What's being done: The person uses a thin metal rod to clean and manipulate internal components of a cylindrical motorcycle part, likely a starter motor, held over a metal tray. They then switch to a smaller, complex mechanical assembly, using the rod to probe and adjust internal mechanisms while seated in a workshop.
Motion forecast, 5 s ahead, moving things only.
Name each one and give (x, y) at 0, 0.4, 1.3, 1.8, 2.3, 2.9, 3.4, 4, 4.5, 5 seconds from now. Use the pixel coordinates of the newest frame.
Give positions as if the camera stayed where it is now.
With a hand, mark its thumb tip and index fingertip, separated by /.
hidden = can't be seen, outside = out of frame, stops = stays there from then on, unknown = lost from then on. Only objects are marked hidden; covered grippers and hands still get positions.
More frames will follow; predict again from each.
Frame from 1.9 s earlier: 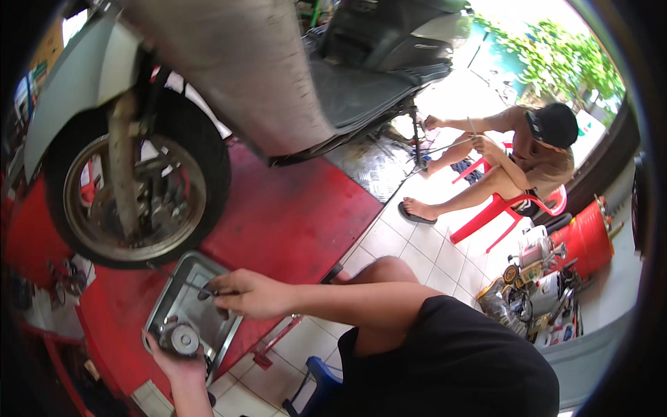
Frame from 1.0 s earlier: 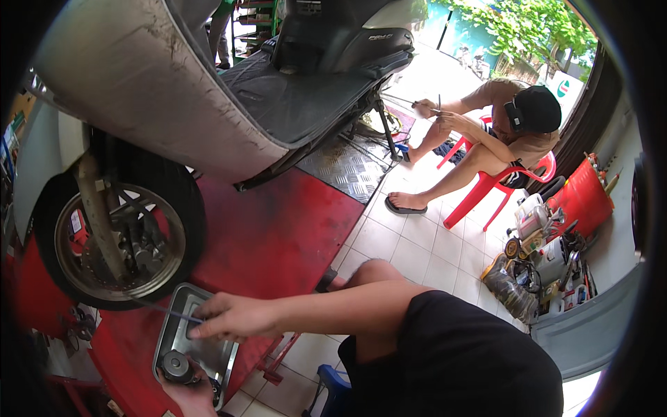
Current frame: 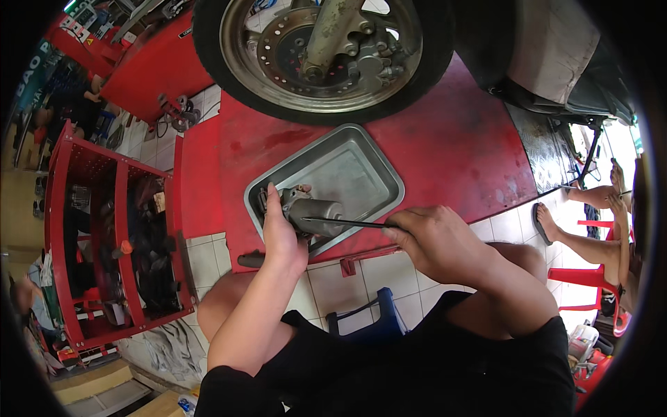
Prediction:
cylindrical metal starter motor: (314, 217) (331, 212) (323, 206) (335, 190) (342, 183) (345, 186) (347, 186) (348, 186) stops
thin dark metal rod (long screwdriver bit): (375, 225) (380, 209) (374, 213) (393, 195) (397, 188) (399, 187) (402, 180) (401, 186) (403, 186) (404, 182)
left hand: (272, 184)/(306, 183) (284, 176)/(319, 180) (278, 179)/(309, 177) (295, 160)/(322, 165) (306, 152)/(332, 160) (309, 154)/(335, 162) (309, 154)/(334, 160) (313, 154)/(340, 161) stops
right hand: (397, 229)/(400, 222) (401, 217)/(409, 217) (390, 222)/(389, 217) (417, 203)/(406, 191) (411, 200)/(409, 195) (405, 192)/(412, 194) (399, 187)/(411, 178) (398, 184)/(412, 186) (397, 189)/(409, 184) (400, 187)/(409, 177)

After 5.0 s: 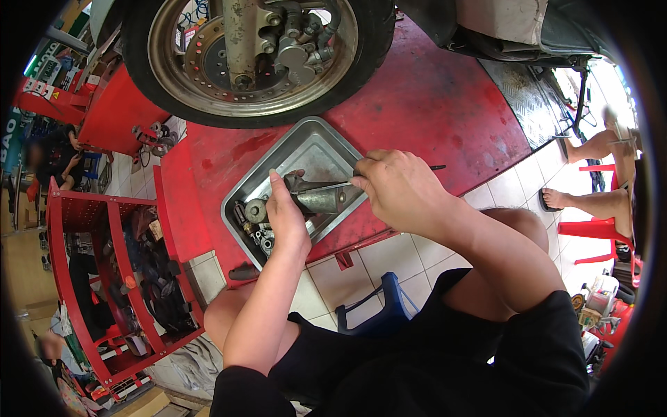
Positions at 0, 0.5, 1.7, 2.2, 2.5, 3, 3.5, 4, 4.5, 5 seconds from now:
cylindrical metal starter motor: (316, 197) (316, 198) (318, 198) (330, 204) (327, 206) (326, 204) (292, 197) (282, 195) (290, 201) (261, 221)
thin dark metal rod (long screwdriver bit): (365, 180) (366, 183) (374, 182) (347, 201) (341, 196) (342, 196) (376, 156) (370, 149) (351, 132) (336, 182)
left hand: (270, 172)/(301, 173) (270, 172)/(301, 173) (273, 172)/(303, 174) (294, 181)/(324, 181) (294, 183)/(321, 183) (291, 183)/(320, 184) (242, 179)/(276, 174) (232, 181)/(264, 176) (243, 182)/(279, 175) (237, 183)/(264, 174)
right hand: (361, 187)/(369, 174) (361, 187)/(368, 173) (357, 190)/(366, 182) (335, 216)/(339, 199) (333, 215)/(332, 200) (327, 215)/(333, 200) (354, 176)/(368, 162) (378, 159)/(381, 155) (359, 145)/(359, 140) (353, 190)/(352, 180)

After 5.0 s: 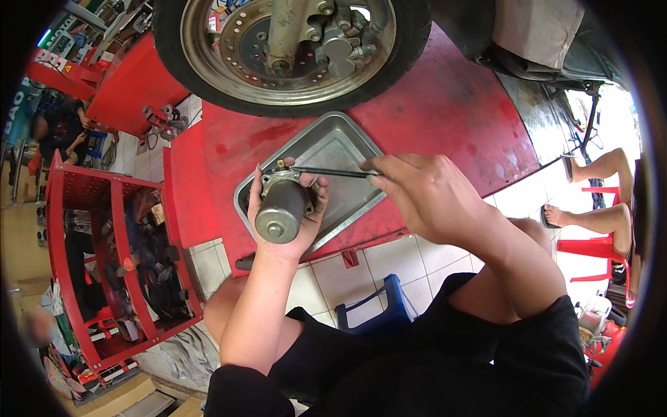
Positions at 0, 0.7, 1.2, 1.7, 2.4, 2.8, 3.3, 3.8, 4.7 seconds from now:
cylindrical metal starter motor: (281, 208) (301, 208) (305, 208) (297, 207) (299, 209) (300, 208) (300, 209) (311, 205) (325, 196)
thin dark metal rod (long screwdriver bit): (367, 175) (373, 196) (370, 206) (368, 220) (370, 221) (370, 222) (370, 228) (367, 210) (374, 199)
left hand: (260, 168)/(290, 161) (255, 175)/(296, 167) (254, 175)/(294, 167) (247, 177)/(283, 168) (249, 175)/(285, 167) (248, 175)/(286, 166) (247, 177)/(286, 166) (262, 178)/(296, 165) (286, 163)/(314, 156)
right hand: (384, 184)/(382, 175) (383, 208)/(388, 205) (375, 206)/(378, 213) (362, 209)/(367, 231) (363, 213)/(367, 235) (365, 212)/(370, 236) (362, 211)/(359, 238) (364, 212)/(358, 226) (367, 200)/(368, 207)

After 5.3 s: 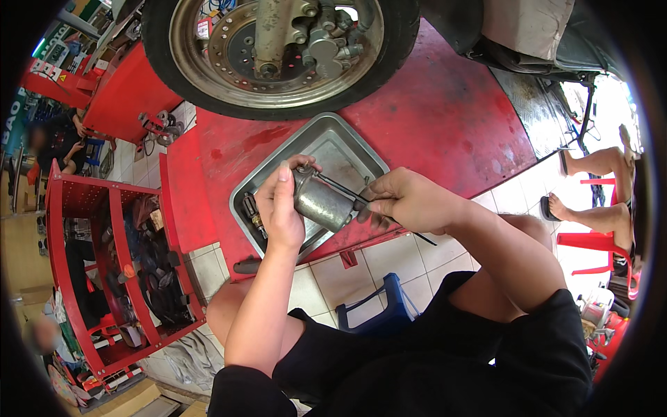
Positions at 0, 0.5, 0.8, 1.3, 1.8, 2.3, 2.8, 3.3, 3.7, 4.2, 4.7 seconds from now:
cylindrical metal starter motor: (322, 201) (331, 202) (330, 205) (326, 204) (328, 202) (332, 200) (338, 200) (340, 199) (337, 197) (356, 215) (351, 217)
thin dark metal rod (long screwdriver bit): (373, 206) (387, 224) (384, 228) (384, 234) (383, 231) (387, 224) (399, 217) (397, 222) (405, 187) (389, 191) (385, 193)
left hand: (284, 167)/(311, 161) (296, 164)/(327, 164) (296, 163)/(327, 165) (293, 162)/(326, 164) (295, 159)/(326, 162) (302, 158)/(332, 161) (309, 158)/(337, 163) (311, 159)/(339, 164) (305, 158)/(333, 162) (330, 181)/(351, 178) (322, 181)/(346, 179)
right hand: (372, 209)/(363, 209) (369, 238)/(380, 219) (380, 248)/(374, 231) (379, 253)/(375, 244) (383, 240)/(378, 234) (386, 238)/(380, 228) (394, 241)/(397, 225) (400, 240)/(392, 217) (400, 203)/(401, 198) (364, 185)/(367, 201) (356, 192)/(359, 201)

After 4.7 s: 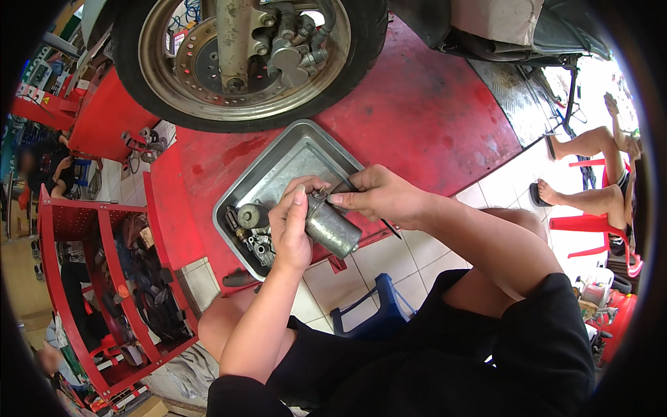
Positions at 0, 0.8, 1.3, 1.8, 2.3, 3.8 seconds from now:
cylindrical metal starter motor: (330, 225) (330, 229) (327, 227) (324, 224) (294, 216) (255, 203)
thin dark metal rod (long screwdriver bit): (364, 197) (358, 199) (360, 202) (359, 198) (359, 170) (351, 181)
right hand: (334, 199)/(339, 207) (335, 201)/(345, 206) (336, 200)/(355, 200) (335, 202)/(342, 202) (352, 187)/(357, 179) (362, 188)/(363, 176)

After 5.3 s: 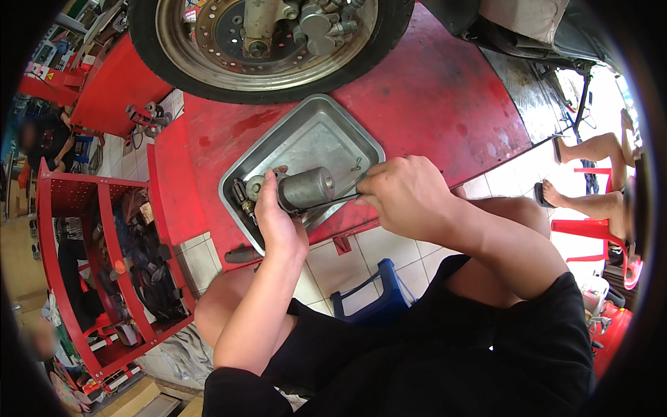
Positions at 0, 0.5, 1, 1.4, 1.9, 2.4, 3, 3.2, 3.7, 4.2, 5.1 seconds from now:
cylindrical metal starter motor: (304, 189) (307, 178) (299, 173) (291, 174) (293, 178) (300, 181) (303, 181) (303, 180) stops
thin dark metal rod (long screwdriver bit): (356, 196) (380, 187) (373, 172) (372, 159) (385, 151) (372, 177) (374, 179) (373, 179) (374, 178) (376, 182) (376, 168)
left hand: (265, 173)/(281, 167) (270, 164)/(289, 161) (266, 165)/(292, 160) (261, 170)/(286, 159) (264, 171)/(292, 159) (268, 172)/(295, 162) stops
right hand: (372, 199)/(379, 196) (357, 189)/(379, 180) (384, 174)/(387, 168) (384, 168)/(353, 154) (363, 134)/(371, 169) (344, 179)/(358, 193) (345, 183)/(357, 195) (345, 185)/(348, 185) (349, 191)/(341, 170) stops

